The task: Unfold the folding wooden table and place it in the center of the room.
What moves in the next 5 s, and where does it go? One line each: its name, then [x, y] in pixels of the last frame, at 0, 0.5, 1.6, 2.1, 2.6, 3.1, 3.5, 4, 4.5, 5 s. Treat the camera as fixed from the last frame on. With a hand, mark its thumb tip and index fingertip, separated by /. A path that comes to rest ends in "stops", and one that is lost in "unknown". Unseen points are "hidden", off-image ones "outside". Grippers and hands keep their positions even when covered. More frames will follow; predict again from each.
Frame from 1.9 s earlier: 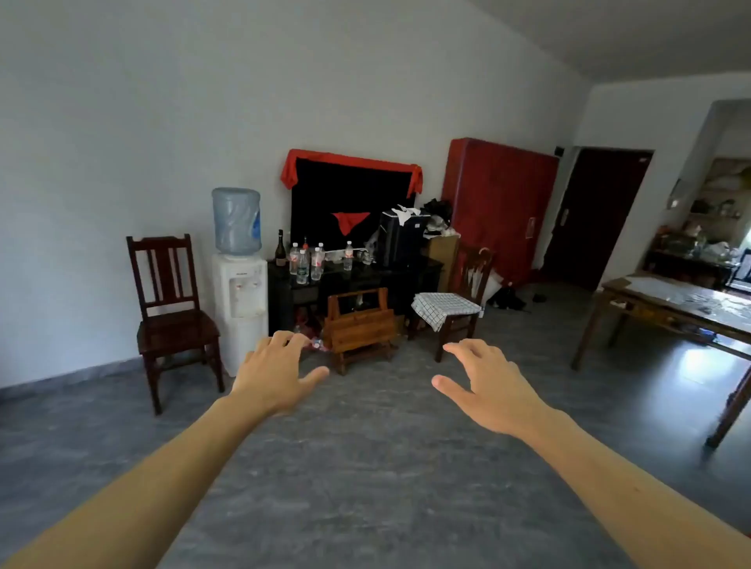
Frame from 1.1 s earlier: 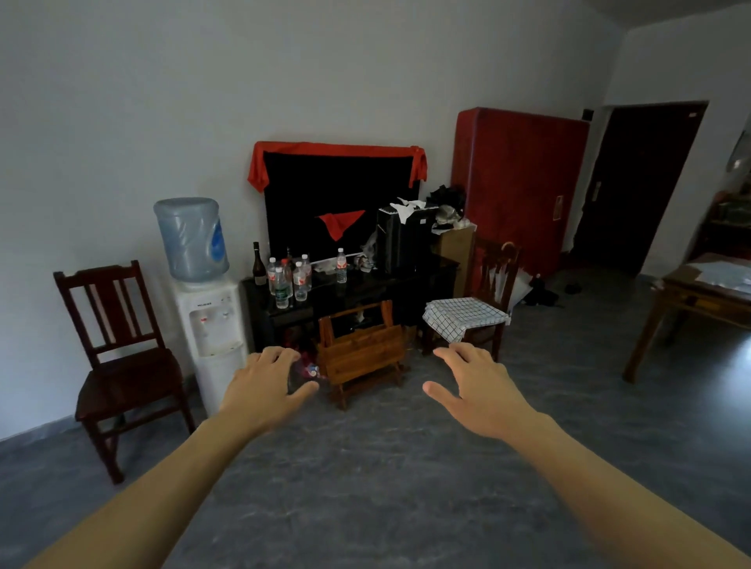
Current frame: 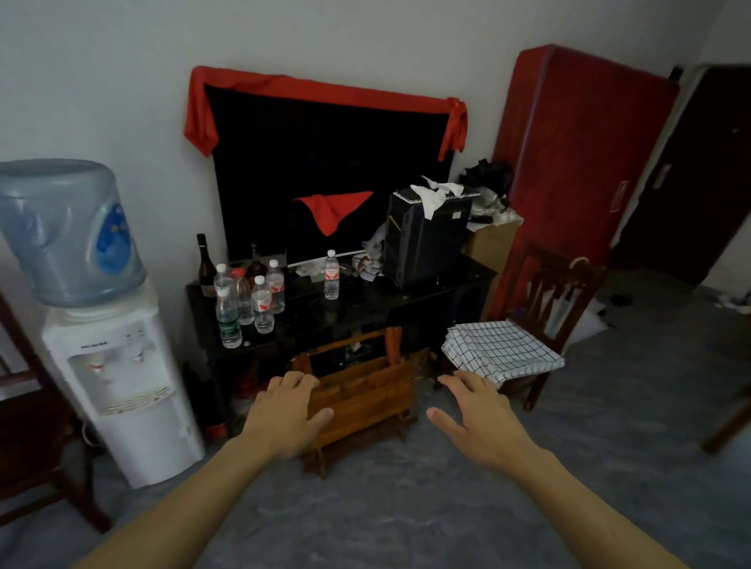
wooden folding table: [358, 399] [358, 399] [358, 399] [358, 399] [361, 404] [371, 410] [358, 386] [353, 431] outside outside
left hand: [333, 407]/[319, 378] [361, 330]/[346, 321] [340, 326]/[330, 322] [336, 355]/[323, 341] [343, 366]/[339, 360] [355, 373]/[358, 363] [364, 346]/[361, 333] [400, 379]/[385, 363] [580, 561]/[561, 558] outside
right hand: [429, 406]/[440, 371] [424, 317]/[424, 304] [362, 316]/[360, 312] [358, 346]/[355, 330] [369, 358]/[366, 353] [383, 361]/[378, 361] [384, 325]/[379, 324] [393, 341]/[384, 338] [495, 471]/[494, 478] outside

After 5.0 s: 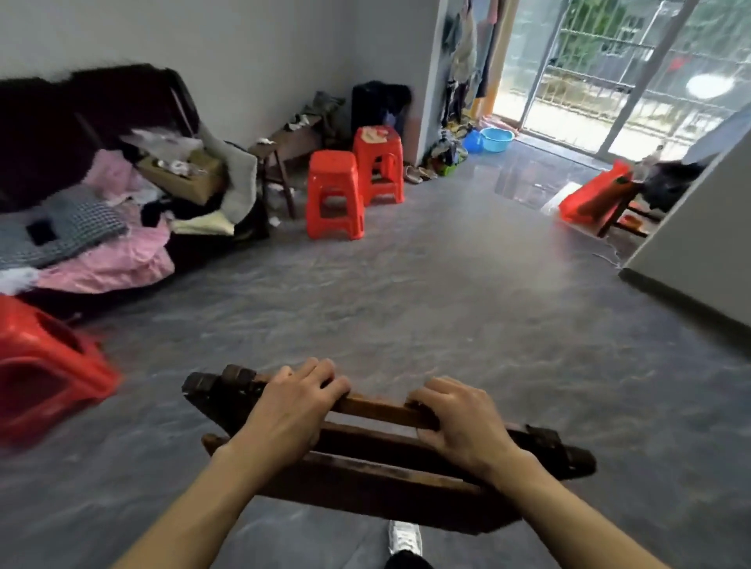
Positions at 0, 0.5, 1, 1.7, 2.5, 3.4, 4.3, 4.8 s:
wooden folding table: [375, 449] [322, 359] [280, 345] [242, 350] [232, 360] [234, 350] [220, 368] [220, 368]
left hand: [313, 428]/[341, 396] [272, 358]/[285, 328] [223, 344]/[230, 318] [196, 338]/[199, 322] [193, 350]/[190, 337] [192, 319]/[174, 332] [284, 282]/[270, 294] [300, 294]/[290, 308]
right hand: [418, 432]/[411, 411] [346, 317]/[334, 309] [278, 298]/[267, 295] [238, 314]/[232, 305] [229, 323]/[222, 317] [218, 313]/[207, 311] [279, 276]/[258, 281] [299, 288]/[279, 292]

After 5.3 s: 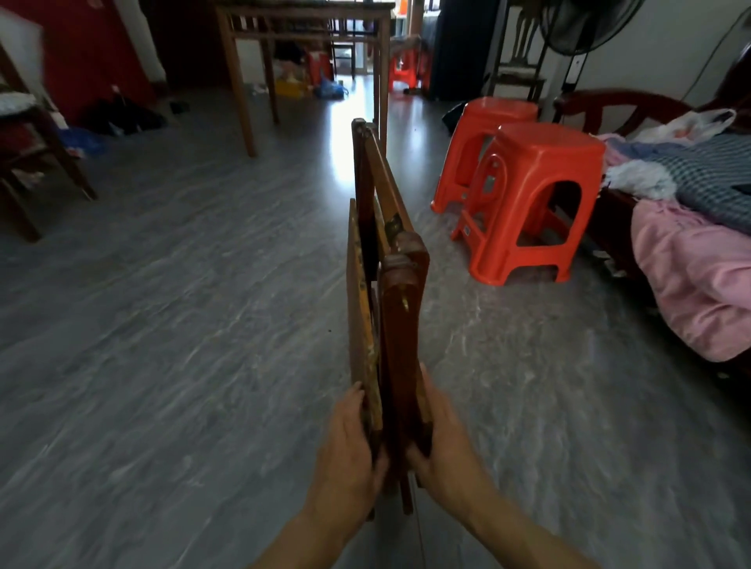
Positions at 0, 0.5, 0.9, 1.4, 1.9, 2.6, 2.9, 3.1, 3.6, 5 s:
wooden folding table: [385, 317] [390, 322] [384, 287] [367, 264] [357, 235] [363, 214] [356, 209] [356, 208] [353, 203] [445, 222]
left hand: [393, 446]/[367, 388] [357, 447]/[345, 385] [294, 436]/[302, 374] [181, 401]/[210, 337] [103, 372]/[157, 304] [91, 301]/[156, 234] [74, 273]/[137, 207] [78, 278]/[143, 213] [82, 235]/[144, 171] [326, 272]/[390, 251]
right hand: [402, 440]/[420, 366] [449, 417]/[450, 356] [502, 409]/[498, 349] [523, 376]/[503, 324] [571, 344]/[534, 287] [573, 314]/[533, 257] [563, 301]/[523, 245] [572, 284]/[524, 230] [571, 268]/[528, 220] [625, 278]/[556, 242]

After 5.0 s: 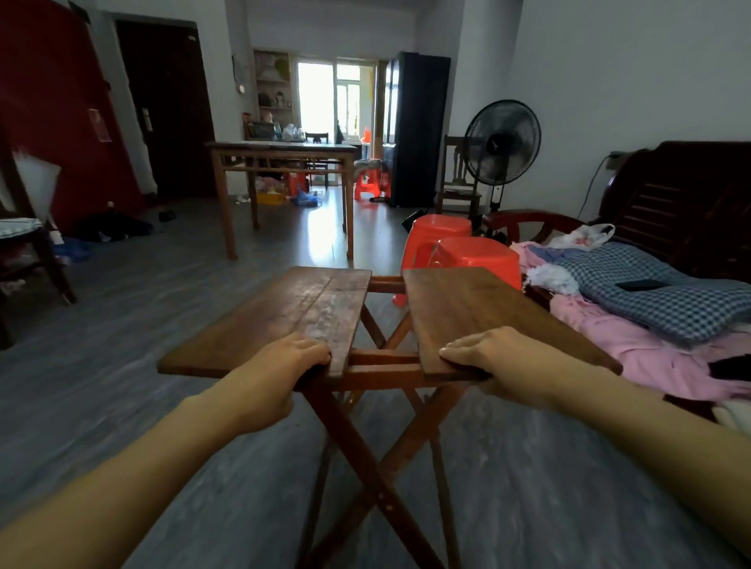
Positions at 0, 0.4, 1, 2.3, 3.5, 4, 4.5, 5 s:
wooden folding table: [387, 328] [391, 354] [395, 365] [400, 385] [377, 361] [359, 352] [292, 388] [177, 470]
left hand: [286, 384]/[330, 367] [346, 434]/[386, 399] [380, 443]/[406, 412] [317, 411]/[337, 365] [272, 375]/[324, 362] [244, 398]/[300, 373] [142, 459]/[220, 417] outside/[87, 512]
right hand: [477, 377]/[437, 355] [442, 430]/[413, 398] [461, 438]/[429, 403] [365, 429]/[386, 373] [280, 446]/[339, 398] [259, 515]/[321, 419] outside/[245, 490] outside

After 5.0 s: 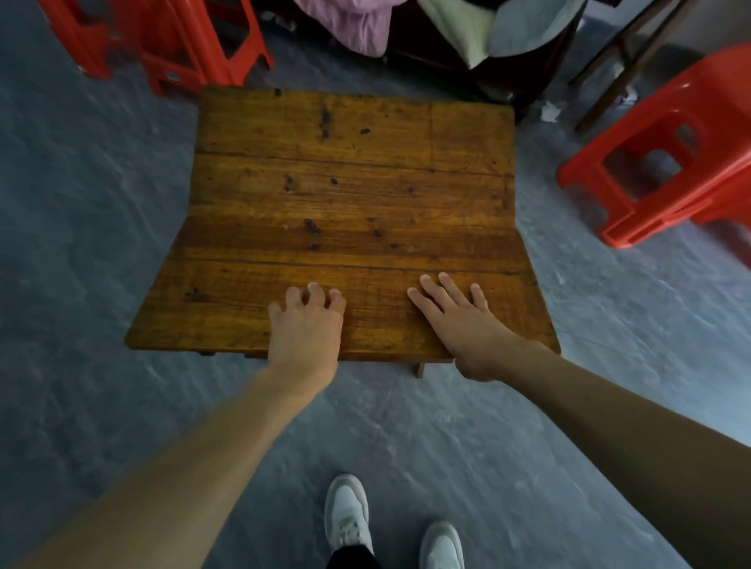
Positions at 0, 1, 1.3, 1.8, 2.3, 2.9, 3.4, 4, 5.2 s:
wooden folding table: [352, 229] [483, 382] [484, 425] [474, 486] [452, 493] [447, 490] [447, 492] [459, 510] [459, 510]
left hand: [324, 344]/[333, 287] outside/[502, 544] outside outside outside outside outside outside unknown
right hand: [460, 350]/[412, 283] outside outside outside outside outside outside outside unknown

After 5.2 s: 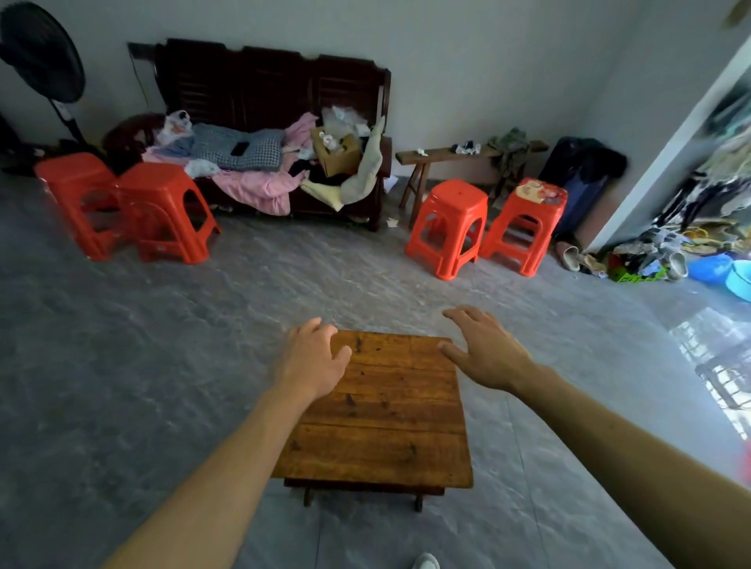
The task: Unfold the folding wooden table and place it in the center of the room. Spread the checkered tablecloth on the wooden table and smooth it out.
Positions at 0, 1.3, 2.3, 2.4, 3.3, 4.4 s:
left hand: [348, 343]/[334, 326] [262, 548]/[212, 540] unknown
right hand: [438, 341]/[444, 308] [372, 429]/[348, 379] outside outside unknown

